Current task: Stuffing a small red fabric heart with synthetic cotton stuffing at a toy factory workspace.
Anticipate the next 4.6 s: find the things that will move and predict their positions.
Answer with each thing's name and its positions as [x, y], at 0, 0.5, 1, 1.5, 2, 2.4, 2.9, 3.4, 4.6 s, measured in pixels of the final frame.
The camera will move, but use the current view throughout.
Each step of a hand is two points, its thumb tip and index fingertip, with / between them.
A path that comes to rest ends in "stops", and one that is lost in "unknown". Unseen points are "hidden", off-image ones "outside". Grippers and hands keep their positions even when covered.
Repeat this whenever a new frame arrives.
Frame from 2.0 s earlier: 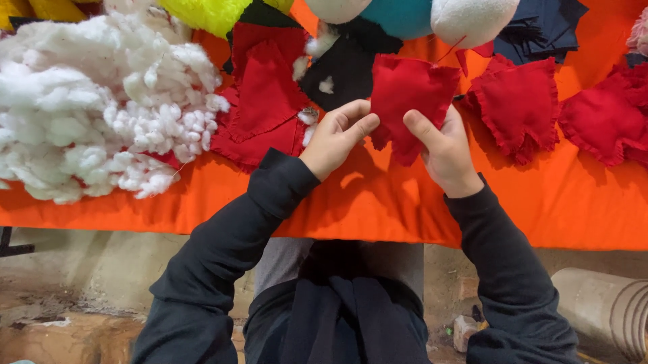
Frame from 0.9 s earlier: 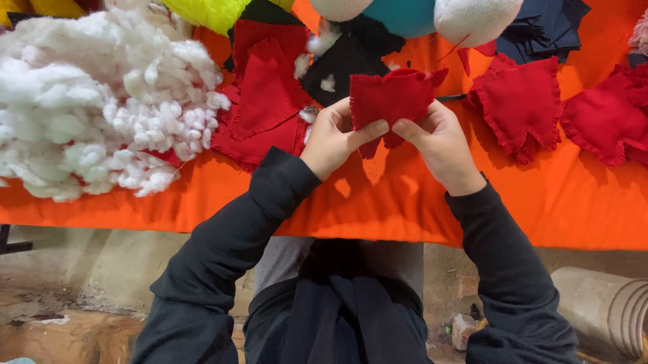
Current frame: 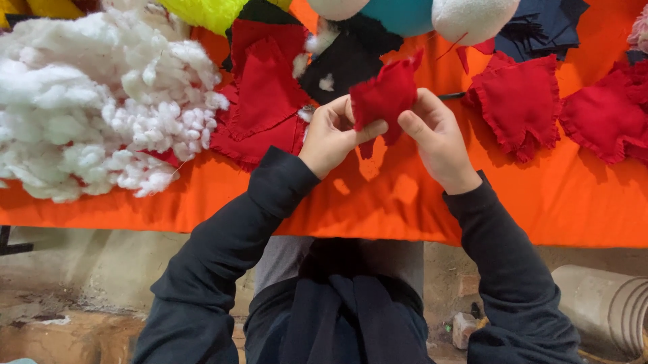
small red stitched fabric pouch: [385, 99] [400, 116] [389, 121] [391, 117] [390, 113] [390, 124] [389, 122] [388, 124] [381, 123]
left hand: [388, 127]/[368, 127] [396, 117]/[393, 108] [395, 125]/[389, 110] [389, 113]/[386, 104] [376, 111]/[385, 101] [383, 114]/[365, 122] [373, 106]/[385, 98] [388, 122]/[373, 123] [373, 105]/[340, 118]
right hand: [397, 109]/[391, 97] [388, 115]/[404, 108] [390, 117]/[395, 118] [397, 109]/[397, 101] [404, 108]/[410, 107] [394, 114]/[402, 110] [397, 112]/[399, 108] [386, 116]/[390, 114] [390, 118]/[389, 106]

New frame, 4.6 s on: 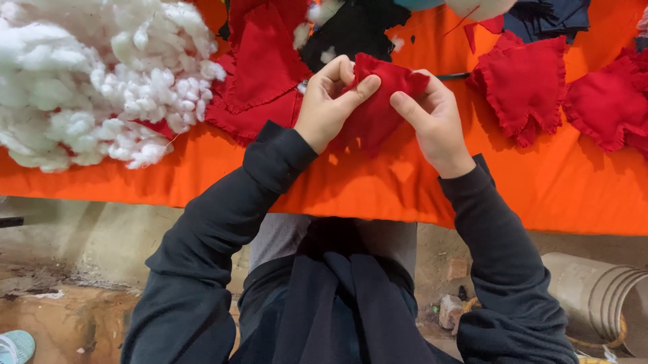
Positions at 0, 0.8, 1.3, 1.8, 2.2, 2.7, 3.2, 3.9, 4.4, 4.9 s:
small red stitched fabric pouch: [384, 99] [383, 92] [393, 84] [394, 83] [394, 80] [397, 87] [394, 73] [397, 85] [398, 86] [388, 79]
left hand: [376, 78]/[342, 92] [395, 101]/[387, 88] [406, 103]/[401, 87] [392, 95]/[394, 74] [389, 99]/[369, 98] [402, 95]/[398, 84] [400, 94]/[391, 73] [390, 100]/[383, 89] [391, 95]/[390, 89] [370, 70]/[375, 68]
right hand: [393, 93]/[392, 81] [395, 87]/[399, 77] [413, 78]/[414, 79] [414, 81]/[426, 89] [403, 95]/[409, 66] [391, 92]/[401, 83] [385, 90]/[392, 77] [401, 85]/[402, 82] [399, 96]/[386, 98] [372, 107]/[376, 89]

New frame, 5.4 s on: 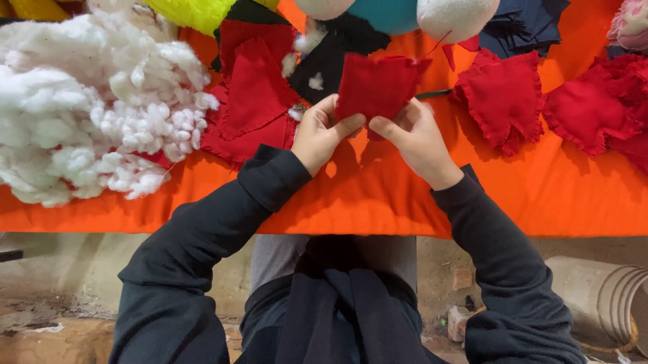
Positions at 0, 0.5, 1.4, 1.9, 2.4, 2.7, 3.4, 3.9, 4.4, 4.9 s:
small red stitched fabric pouch: [378, 90] [375, 87] [370, 100] [368, 87] [365, 96] [372, 90] [382, 105] [383, 117] [365, 116] [373, 128]
left hand: [374, 113]/[364, 112] [369, 112]/[364, 105] [361, 105]/[361, 97] [363, 101]/[356, 90] [372, 120]/[364, 109] [368, 110]/[364, 103] [376, 118]/[373, 110] [380, 126]/[377, 106] [371, 115]/[366, 101] [368, 110]/[367, 106]
right hand: [358, 119]/[364, 98] [373, 112]/[367, 98] [364, 124]/[363, 107] [369, 113]/[367, 101] [374, 115]/[369, 110] [374, 120]/[377, 103] [387, 101]/[383, 103] [382, 110]/[385, 110] [374, 119]/[374, 100] [389, 107]/[386, 113]

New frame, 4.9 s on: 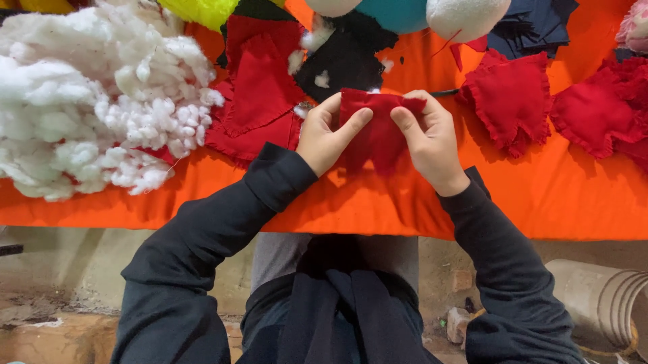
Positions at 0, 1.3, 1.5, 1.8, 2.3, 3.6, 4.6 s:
small red stitched fabric pouch: [380, 126] [410, 106] [410, 110] [387, 114] [384, 105] [372, 110] [373, 121]
left hand: [376, 108]/[374, 104] [348, 101]/[355, 84] [381, 127]/[372, 83] [387, 120]/[384, 104] [378, 109]/[378, 89] [381, 119]/[375, 103] [362, 103]/[362, 90]
right hand: [396, 105]/[393, 112] [416, 96]/[411, 90] [401, 104]/[405, 101] [390, 111]/[391, 101] [380, 114]/[381, 97] [386, 107]/[379, 102] [390, 107]/[388, 111]

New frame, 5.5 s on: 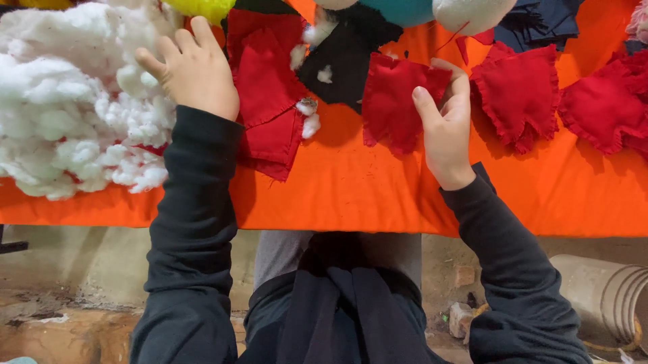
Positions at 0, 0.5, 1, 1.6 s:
small red stitched fabric pouch: [401, 101] [392, 89] stops
tuft of white cotton stuffing: hidden [320, 63] [362, 116] [374, 113]
left hand: [198, 80]/[199, 38] [324, 68]/[324, 58] [378, 116]/[376, 101] [360, 104]/[369, 95]
right hand: [418, 89]/[431, 64] [406, 98]/[443, 54] [364, 120]/[367, 108] [375, 121]/[385, 87]

